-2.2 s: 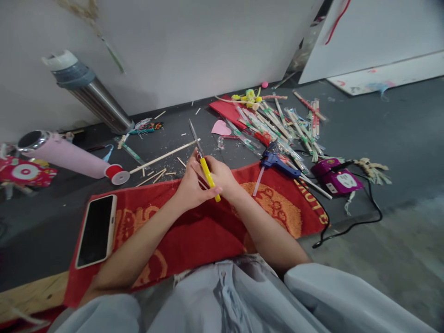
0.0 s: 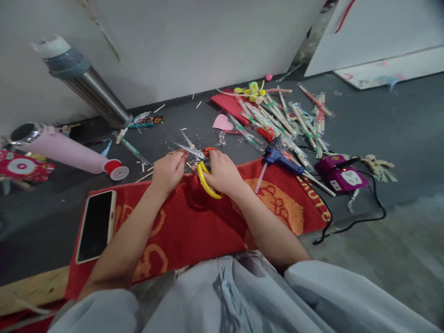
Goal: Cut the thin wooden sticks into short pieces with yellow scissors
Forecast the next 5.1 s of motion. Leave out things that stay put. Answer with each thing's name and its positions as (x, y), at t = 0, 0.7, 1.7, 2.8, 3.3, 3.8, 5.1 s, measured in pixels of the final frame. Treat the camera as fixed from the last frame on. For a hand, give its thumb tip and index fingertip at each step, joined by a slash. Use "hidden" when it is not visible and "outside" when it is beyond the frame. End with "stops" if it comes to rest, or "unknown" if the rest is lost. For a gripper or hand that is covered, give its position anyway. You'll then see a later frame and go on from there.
yellow-handled scissors: (202, 161) (209, 153) (207, 157) (212, 151) (202, 157) stops
long thin wooden stick: (182, 155) (169, 148) (164, 149) (178, 145) (177, 149) (182, 151) (181, 151)
left hand: (184, 157)/(188, 156) (215, 180)/(198, 147) (225, 192)/(208, 149) (203, 163)/(201, 157) (186, 153)/(186, 150) (184, 153)/(188, 156) (185, 150)/(186, 164)
right hand: (192, 166)/(205, 159) (195, 157)/(204, 155) (191, 157)/(199, 163) (200, 150)/(211, 153) (188, 166)/(203, 154) (187, 170)/(204, 155) (186, 171)/(203, 155)

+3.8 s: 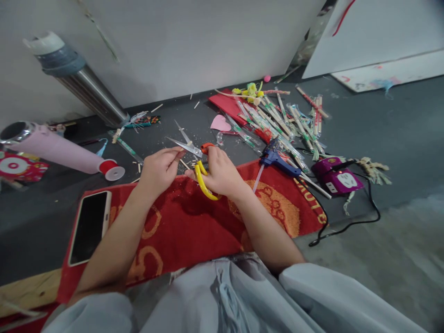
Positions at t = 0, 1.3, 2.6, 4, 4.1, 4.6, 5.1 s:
left hand: (181, 154)/(185, 157) (182, 152)/(183, 165) (178, 157)/(182, 157) (175, 161)/(179, 153) (175, 161)/(179, 154) (178, 154)/(183, 157) (178, 157)/(183, 161)
right hand: (183, 172)/(201, 157) (182, 173)/(199, 156) (181, 173)/(199, 163) (184, 169)/(200, 171) (183, 169)/(200, 172) (181, 171)/(199, 162) (180, 175)/(199, 162)

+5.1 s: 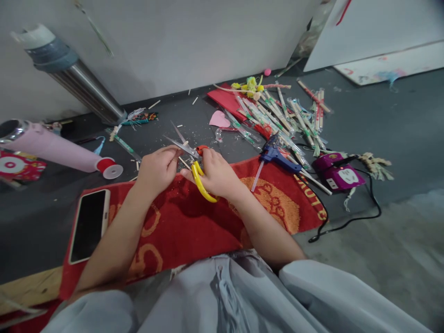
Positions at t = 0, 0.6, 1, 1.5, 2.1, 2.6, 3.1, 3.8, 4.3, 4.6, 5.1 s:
yellow-handled scissors: (196, 161) (195, 163) (206, 153) (203, 156) (202, 155) (203, 154) (198, 160) stops
long thin wooden stick: hidden hidden (162, 146) (157, 148) (156, 147) (158, 145) (181, 143) stops
left hand: (175, 154)/(181, 158) (173, 155)/(178, 157) (199, 170)/(190, 164) unknown
right hand: (177, 172)/(197, 159) (185, 166)/(199, 163) (192, 152)/(200, 163) (189, 155)/(194, 167) (187, 155)/(192, 165) (190, 152)/(195, 163) (182, 161)/(196, 169) stops

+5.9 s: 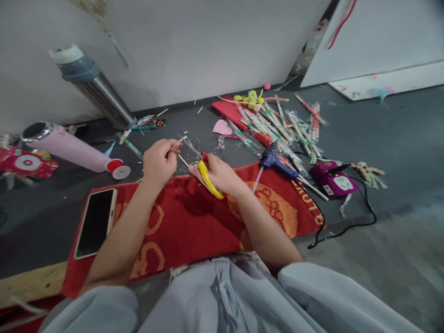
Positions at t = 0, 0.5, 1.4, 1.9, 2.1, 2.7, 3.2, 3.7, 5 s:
long thin wooden stick: (180, 141) (168, 142) (153, 162) (151, 163) (152, 162) (154, 159) (172, 142) (171, 139) (184, 149)
left hand: (176, 145)/(181, 148) (167, 143)/(168, 151) (173, 153)/(167, 160) (171, 154)/(168, 159) (170, 154)/(168, 158) (175, 154)/(173, 155) (172, 146)/(177, 148) (170, 146)/(176, 151) (184, 153)/(188, 157)
right hand: (188, 167)/(203, 168) (194, 160)/(207, 165) (193, 162)/(205, 166) (191, 163)/(204, 166) (191, 163)/(204, 166) (189, 163)/(205, 166) (188, 163)/(204, 166) (187, 168)/(204, 162) (186, 168)/(204, 166)

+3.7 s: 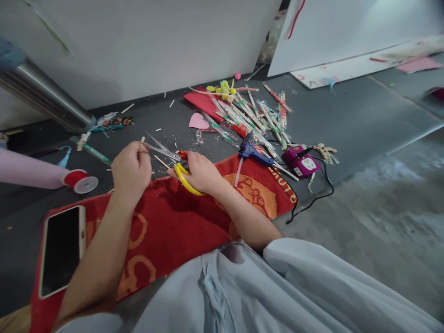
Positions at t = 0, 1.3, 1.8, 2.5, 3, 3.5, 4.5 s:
yellow-handled scissors: (178, 164) (180, 163) (179, 165) (191, 154) (187, 156) (186, 156) (183, 162)
long thin wooden stick: (142, 142) (160, 151) (159, 150) (143, 140) (142, 147) (139, 143) (159, 145)
left hand: (143, 149)/(151, 154) (160, 156)/(165, 159) (159, 155)/(163, 161) (198, 174)/(180, 149) (208, 181)/(189, 154) (205, 179)/(192, 159) (158, 151)/(164, 150)
right hand: (165, 171)/(184, 162) (165, 172)/(184, 165) (165, 171)/(184, 167) (178, 149)/(180, 166) (174, 159)/(179, 168) (174, 158)/(176, 165) (167, 167)/(186, 164)

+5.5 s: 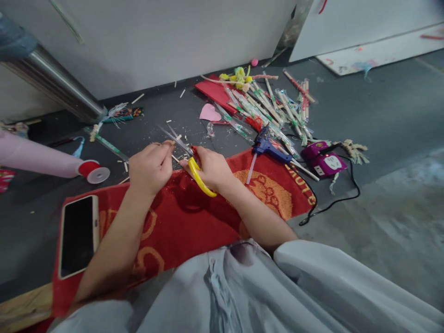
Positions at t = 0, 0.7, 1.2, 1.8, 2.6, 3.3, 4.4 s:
yellow-handled scissors: (191, 158) (201, 149) (196, 151) (195, 152) (194, 151) (199, 149) (191, 156)
long thin wooden stick: (173, 141) (158, 140) (150, 142) (148, 144) (147, 145) (155, 139) (171, 139)
left hand: (172, 149)/(175, 149) (196, 167)/(189, 161) (220, 186)/(197, 147) (218, 181)/(196, 147) (218, 181)/(194, 145) (219, 185)/(201, 155) (169, 148)/(174, 149)
right hand: (176, 162)/(193, 160) (184, 146)/(197, 160) (181, 153)/(187, 163) (180, 156)/(186, 162) (178, 156)/(186, 162) (182, 147)/(194, 159) (174, 164)/(190, 155)

